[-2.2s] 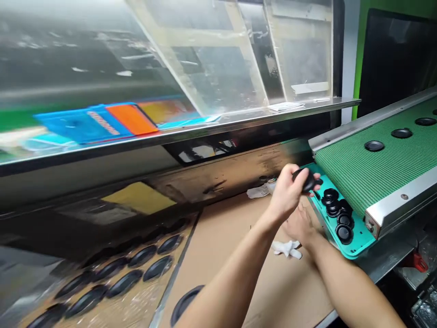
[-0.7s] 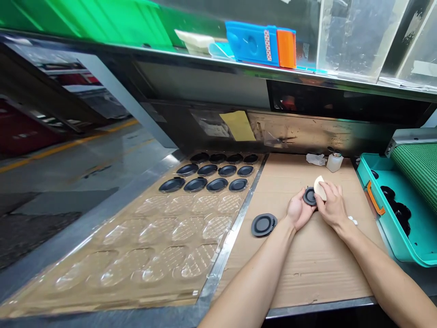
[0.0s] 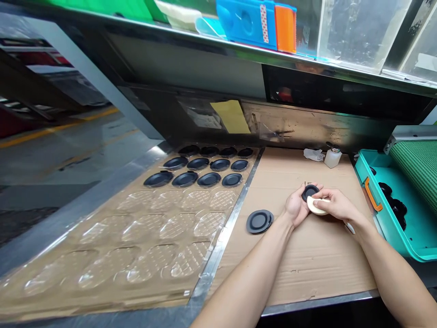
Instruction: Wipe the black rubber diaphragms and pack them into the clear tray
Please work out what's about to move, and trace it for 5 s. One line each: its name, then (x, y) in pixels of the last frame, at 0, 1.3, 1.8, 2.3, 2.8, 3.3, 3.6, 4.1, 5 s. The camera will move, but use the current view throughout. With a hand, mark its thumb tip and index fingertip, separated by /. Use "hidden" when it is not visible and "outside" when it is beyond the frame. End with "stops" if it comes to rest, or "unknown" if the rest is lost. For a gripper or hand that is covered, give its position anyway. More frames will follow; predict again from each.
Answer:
black rubber diaphragm: (310, 192) (305, 192) (306, 189) (300, 184) (314, 201) (308, 190) (312, 191) (309, 195) (255, 221)
round cream sponge pad: (316, 205) (310, 189) (334, 182) (338, 186) stops
twisted white cloth: (350, 227) (350, 227) (350, 227) (353, 225) (320, 195) (338, 217) (335, 212) stops
left hand: (306, 183)/(316, 184) (305, 184)/(315, 182) (297, 183)/(310, 179) (290, 177)/(309, 179) (309, 184)/(323, 192) (303, 177)/(316, 184) (324, 197)/(310, 179) (316, 191)/(312, 193) (258, 228)/(269, 198)
right hand: (314, 199)/(311, 198) (310, 192)/(316, 183) (335, 182)/(338, 176) (333, 202)/(341, 203) (319, 195)/(316, 190) (325, 194)/(325, 199) (331, 189)/(331, 185) (331, 190)/(331, 186) (331, 192)/(330, 188)

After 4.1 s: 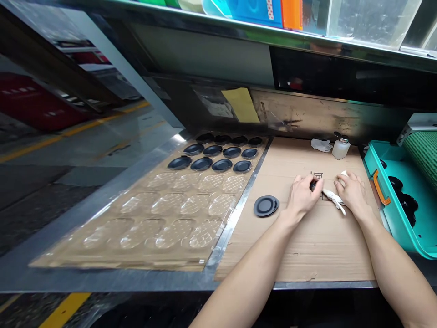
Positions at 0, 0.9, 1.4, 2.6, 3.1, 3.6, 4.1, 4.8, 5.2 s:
black rubber diaphragm: (314, 185) (261, 205) (269, 205) (266, 200) stops
black rubber diaphragm: hidden hidden hidden outside outside (370, 174) (309, 181) (313, 184) (313, 185)
round cream sponge pad: (344, 175) (344, 175) (344, 175) (344, 175) (336, 176) (326, 178) (315, 179) (323, 173) (323, 177)
left hand: (322, 181)/(317, 183) (264, 212)/(275, 185) (271, 216)/(278, 200) (271, 210)/(278, 197) outside (386, 174)/(379, 166) (306, 169)/(321, 170) (309, 174)/(321, 174) (311, 173)/(323, 172)

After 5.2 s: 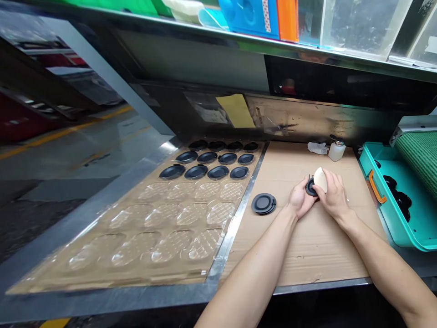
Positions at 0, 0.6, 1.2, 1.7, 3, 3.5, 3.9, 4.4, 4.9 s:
round cream sponge pad: (320, 179) (314, 197) (312, 186) (329, 175) (323, 192) (321, 178) (332, 178) (337, 179) (337, 179)
twisted white cloth: (340, 204) (340, 204) (340, 204) (340, 204) (340, 204) (340, 204) (340, 204) (327, 195) (319, 181)
left hand: (308, 177)/(321, 175) (308, 177)/(319, 177) (307, 177)/(316, 172) (310, 178)/(322, 177) (310, 178)/(321, 179) (310, 179)/(321, 177) (302, 176)/(313, 173) (303, 173)/(309, 168) (311, 178)/(317, 171)
right hand: (317, 183)/(321, 170) (316, 191)/(316, 194) (315, 186)/(319, 175) (328, 178)/(331, 170) (321, 189)/(316, 189) (319, 182)/(319, 176) (336, 175)/(336, 171) (329, 197)/(328, 199) (317, 190)/(312, 186)

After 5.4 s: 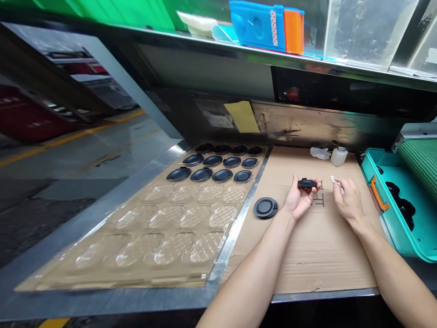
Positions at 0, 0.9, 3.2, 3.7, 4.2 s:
black rubber diaphragm: (307, 184) (319, 198) (324, 201) (311, 191) (314, 191)
twisted white cloth: (337, 183) (325, 192) (332, 198) (342, 188) (342, 188)
left hand: (297, 175)/(313, 177) (317, 181)/(326, 196) (321, 186)/(326, 210) (305, 184)/(320, 186) (308, 183)/(322, 188)
right hand: (337, 184)/(333, 181) (326, 191)/(321, 189) (326, 197)/(327, 200) (338, 185)/(337, 189) (337, 184)/(335, 186)

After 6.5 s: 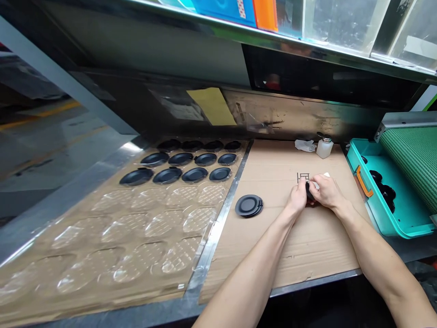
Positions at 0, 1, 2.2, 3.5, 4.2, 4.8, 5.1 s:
black rubber diaphragm: hidden (307, 191) (310, 194) (298, 185) stops
round cream sponge pad: (326, 176) (326, 176) hidden (324, 180) (308, 175) (318, 177) (315, 173)
twisted white cloth: (315, 187) (315, 186) (315, 186) (353, 194) stops
right hand: (311, 184)/(309, 185) (310, 185)/(308, 186) (312, 184)/(311, 187) (322, 185)/(325, 180) (306, 186)/(304, 179) (316, 182)/(317, 179) (312, 180)/(311, 174)

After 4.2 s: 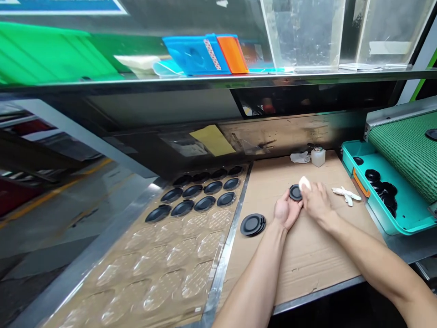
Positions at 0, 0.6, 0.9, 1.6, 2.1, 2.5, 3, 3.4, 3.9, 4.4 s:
black rubber diaphragm: (296, 192) (297, 194) (297, 194) (296, 192) (297, 193) (297, 194) (293, 193) (294, 194) (303, 195) (306, 199)
round cream sponge pad: (305, 185) (316, 185) (312, 181) (312, 183) (302, 207) (318, 182) (315, 188) stops
left hand: (290, 190)/(300, 182) (285, 189)/(298, 184) (289, 191)/(298, 184) (288, 190)/(294, 183) (290, 188)/(301, 185) (289, 189)/(299, 183) (281, 190)/(298, 184) (286, 188)/(296, 181) (314, 201)/(292, 177) (309, 194)/(309, 196)
right hand: (304, 196)/(302, 189) (315, 190)/(316, 187) (309, 189)/(308, 182) (309, 190)/(310, 178) (304, 201)/(300, 196) (319, 183)/(317, 177) (317, 187)/(315, 182) stops

